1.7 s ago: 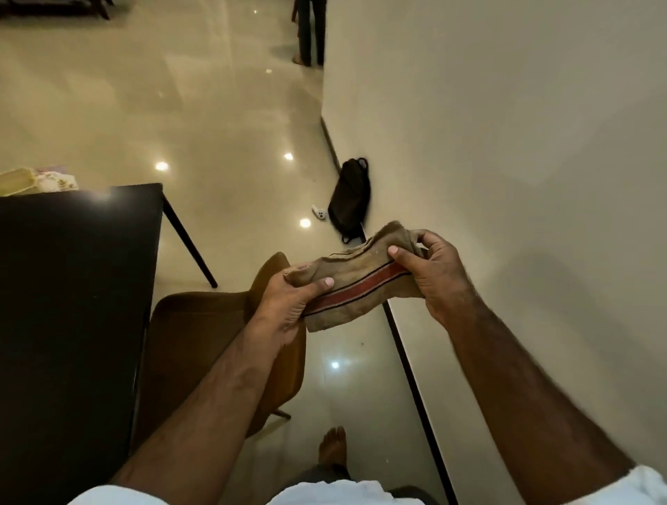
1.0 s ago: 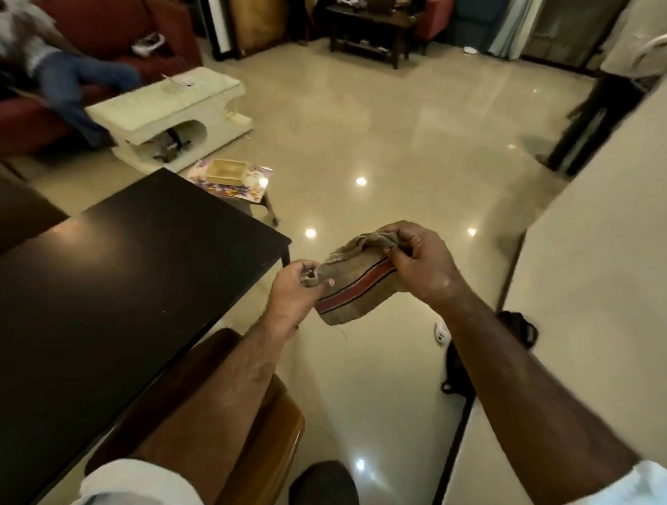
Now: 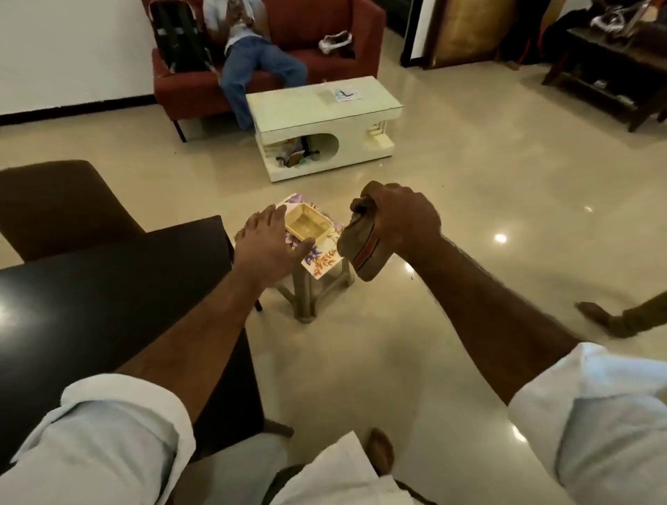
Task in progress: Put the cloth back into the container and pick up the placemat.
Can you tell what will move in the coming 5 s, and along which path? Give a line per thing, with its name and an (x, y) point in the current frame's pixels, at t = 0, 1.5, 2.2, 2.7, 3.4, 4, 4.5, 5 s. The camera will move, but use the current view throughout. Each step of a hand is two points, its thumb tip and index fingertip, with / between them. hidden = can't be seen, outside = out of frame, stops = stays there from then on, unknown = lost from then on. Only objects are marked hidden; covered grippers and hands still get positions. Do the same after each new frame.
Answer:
brown cloth with red stripe: (365, 237) (307, 215) (306, 224) (292, 212) (292, 218) hidden hidden (290, 155)
small yellow plastic basket: (307, 224) (307, 224) (306, 224) (292, 212) (292, 219) hidden hidden (290, 155)
purple floral placemat: (311, 237) (311, 237) (311, 237) (305, 212) (317, 131) (290, 126) (263, 118) (49, 130)
left hand: (314, 239)/(283, 205) (294, 216)/(290, 211) (296, 232)/(293, 237) (283, 222)/(281, 231) (284, 231)/(282, 239) unknown
right hand: (365, 221)/(365, 203) (318, 221)/(322, 220) (331, 215)/(336, 213) (328, 224)/(340, 223) (346, 137)/(352, 138) (320, 149)/(320, 150) (293, 135)/(292, 135) (109, 108)/(110, 103)

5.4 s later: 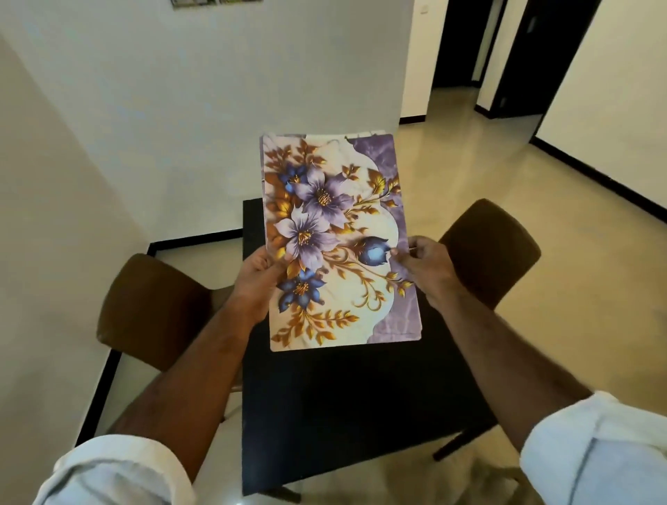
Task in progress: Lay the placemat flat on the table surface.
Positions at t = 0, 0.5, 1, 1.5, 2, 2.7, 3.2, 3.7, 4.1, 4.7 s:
purple floral placemat: (339, 242) (339, 261) (325, 281) (311, 287) (312, 285) (399, 254) (389, 268) stops
left hand: (289, 253)/(293, 254) (308, 266)/(298, 270) (292, 285)/(288, 291) (274, 288)/(267, 297) (276, 291)/(270, 295) (358, 254)/(360, 254) (351, 266)/(350, 270) (352, 265)/(349, 268) (353, 264)/(351, 268) (323, 269)/(322, 271)
right hand: (390, 252)/(395, 250) (374, 253)/(383, 252) (357, 278)/(363, 276) (344, 285)/(352, 283) (338, 280)/(341, 275) (433, 244)/(436, 243) (421, 259)/(426, 262) (423, 260)/(430, 264) (423, 261)/(431, 264) (405, 257)/(408, 257)

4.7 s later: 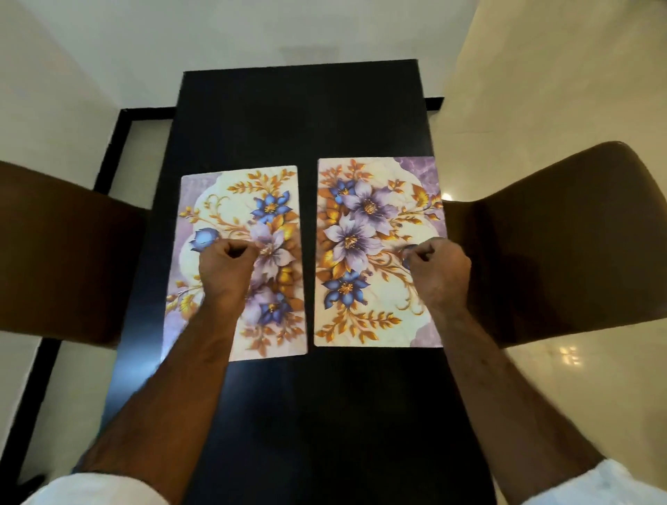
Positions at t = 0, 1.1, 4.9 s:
purple floral placemat: (238, 260) (238, 252) (199, 258)
left hand: (255, 246)/(253, 249) (172, 269)/(170, 270) (141, 256)/(132, 261)
right hand: (407, 252)/(412, 253) (269, 256)/(296, 245) (263, 252)/(271, 261)

